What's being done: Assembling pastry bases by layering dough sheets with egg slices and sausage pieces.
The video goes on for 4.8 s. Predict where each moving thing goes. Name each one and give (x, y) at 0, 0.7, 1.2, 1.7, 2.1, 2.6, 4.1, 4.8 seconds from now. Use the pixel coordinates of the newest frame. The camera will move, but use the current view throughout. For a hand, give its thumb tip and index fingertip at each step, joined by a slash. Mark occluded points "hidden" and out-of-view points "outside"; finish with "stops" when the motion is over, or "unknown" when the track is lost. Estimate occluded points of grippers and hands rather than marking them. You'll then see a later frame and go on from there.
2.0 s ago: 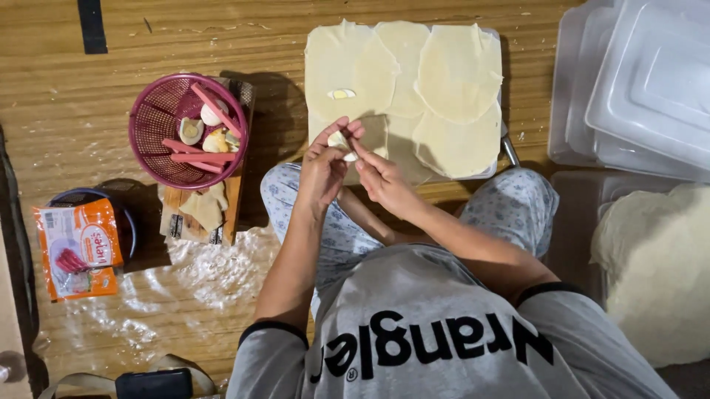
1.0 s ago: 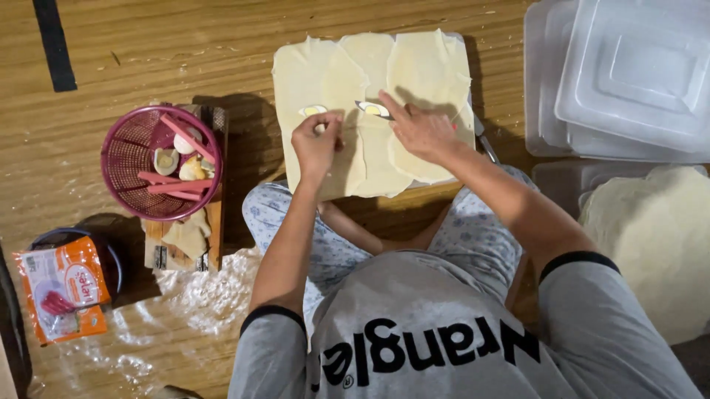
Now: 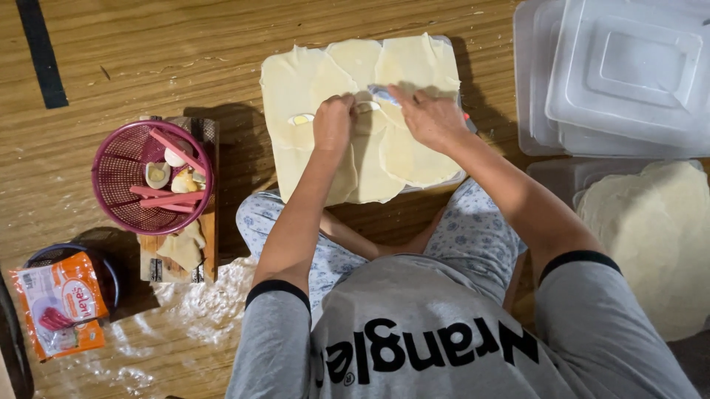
small knife with red handle: (413, 104) (367, 166) (385, 167) (441, 120) (451, 112) (461, 117) (439, 169) (458, 148)
boiled egg slice: hidden (353, 149) (375, 147) (419, 109) (424, 109) (420, 101) stops
boiled egg slice: hidden (359, 161) (376, 161) hidden hidden hidden hidden hidden
left hand: (349, 113)/(356, 109) (356, 164)/(359, 127) (373, 163)/(378, 124) (392, 112)/(389, 108) (408, 114)/(410, 109) (397, 108)/(399, 110) (356, 124)/(387, 127) (410, 157)/(411, 154)
right hand: (406, 108)/(388, 83) (372, 171)/(365, 152) (389, 172)/(382, 147) (435, 124)/(430, 93) (440, 118)/(423, 103) (453, 122)/(452, 97) (426, 165)/(416, 145) (450, 154)/(425, 141)

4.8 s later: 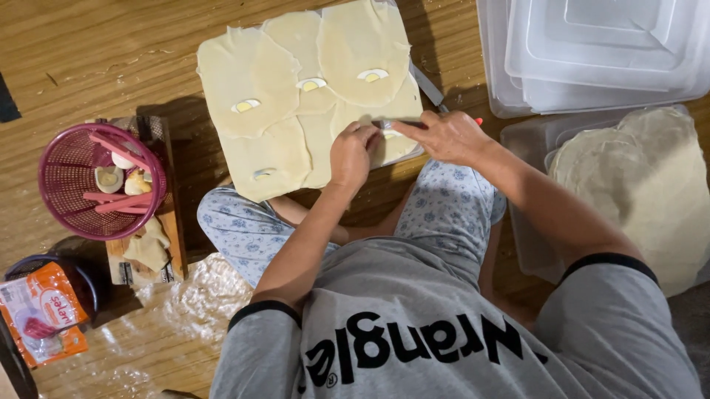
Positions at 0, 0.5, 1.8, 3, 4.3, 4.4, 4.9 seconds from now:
small knife with red handle: (427, 124) (443, 129) (364, 157) (340, 179) (323, 170) stops
pink sausage strip: (120, 152) (120, 152) (61, 152) (259, 181) (249, 181) (251, 179) (244, 182)
left hand: (378, 139)/(379, 136) (313, 155)/(317, 142) (127, 126)/(122, 128) (308, 169)/(305, 150) (298, 155)/(302, 134) (297, 156)/(301, 135) (305, 160)/(300, 141)
right hand: (420, 132)/(392, 119) (439, 137)/(431, 103) (364, 167)/(358, 150) (327, 170)/(319, 155) stops

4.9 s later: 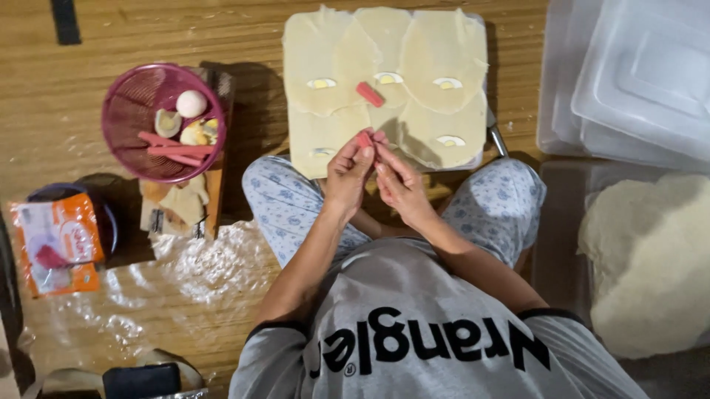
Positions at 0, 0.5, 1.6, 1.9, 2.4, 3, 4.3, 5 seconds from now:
small knife with red handle: (383, 166) (410, 138) (370, 170) (374, 172) (380, 177) (416, 154) (380, 152) (377, 165)
pink sausage strip: (366, 144) (352, 139) (353, 146) (352, 142) (353, 141) hidden (369, 138) (367, 148)
left hand: (370, 148)/(368, 129) (348, 134)/(350, 117) (351, 144)/(349, 123) (354, 144)/(354, 123) (361, 143)/(356, 121) (387, 105)/(394, 89) (368, 140)/(365, 125) (365, 148)/(360, 134)
right hand: (386, 168)/(383, 144) (406, 137)/(402, 114) (368, 171)/(360, 145) (370, 169)/(360, 146) (379, 164)/(370, 142) (420, 134)/(411, 128) (384, 156)/(379, 131) (376, 162)/(366, 136)

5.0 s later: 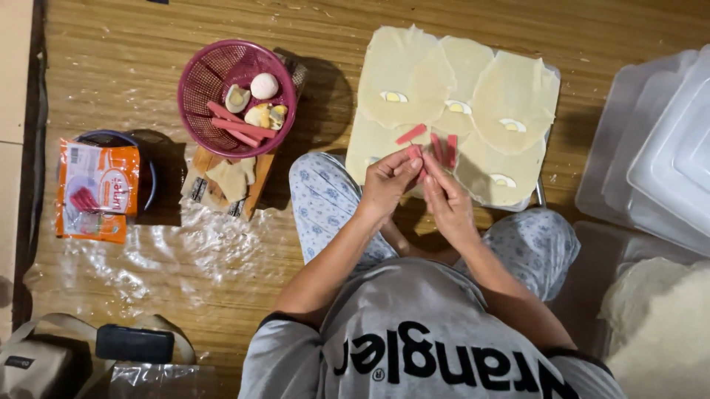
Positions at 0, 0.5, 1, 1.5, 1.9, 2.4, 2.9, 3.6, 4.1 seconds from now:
small knife with red handle: (430, 181) (443, 167) (424, 177) (417, 177) (420, 178) (439, 191) (435, 128) (434, 107) (433, 136)
pink sausage strip: hidden hidden hidden hidden hidden (411, 157) (403, 120) (397, 100) (397, 100)
pink sausage strip: (418, 163) (398, 155) (404, 165) (403, 163) (403, 164) (409, 171) (369, 140) (377, 160) (382, 173)
left hand: (417, 162)/(414, 148) (399, 153)/(402, 141) (405, 158)/(407, 145) (408, 160)/(408, 144) (408, 162)/(408, 148) (417, 164)/(415, 153) (381, 135)/(381, 127) (381, 166)/(378, 161) (384, 175)/(379, 173)
right hand: (430, 177)/(426, 151) (446, 163)/(440, 141) (427, 178)/(424, 156) (421, 182)/(418, 158) (420, 178)/(419, 154) (441, 170)/(429, 170) (413, 123)/(418, 127) (419, 109)/(430, 103) (423, 136)/(423, 129)

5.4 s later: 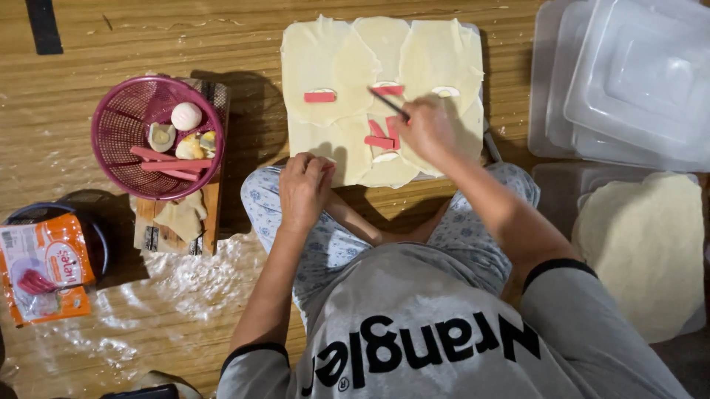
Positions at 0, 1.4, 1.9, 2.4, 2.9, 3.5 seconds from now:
small knife with red handle: (410, 117) (459, 92) (446, 140) (476, 149) (447, 153) (410, 155)
pink sausage strip: (394, 129) (449, 95) stops
pink sausage strip: (376, 130) (376, 130) (418, 137) (453, 151) stops
pink sausage strip: (379, 142) (379, 142) (384, 144) (384, 138) (386, 142) (390, 162)
left hand: (336, 170)/(330, 164) (371, 149)/(366, 136) (392, 142)/(390, 133) (384, 143)/(382, 142) (389, 145)/(380, 144) (385, 165)/(381, 157)
right hand: (396, 120)/(408, 123) (442, 89)/(444, 85) (420, 144)/(423, 133) (455, 153)/(460, 147) (433, 156)/(438, 149) (394, 164)/(396, 156)

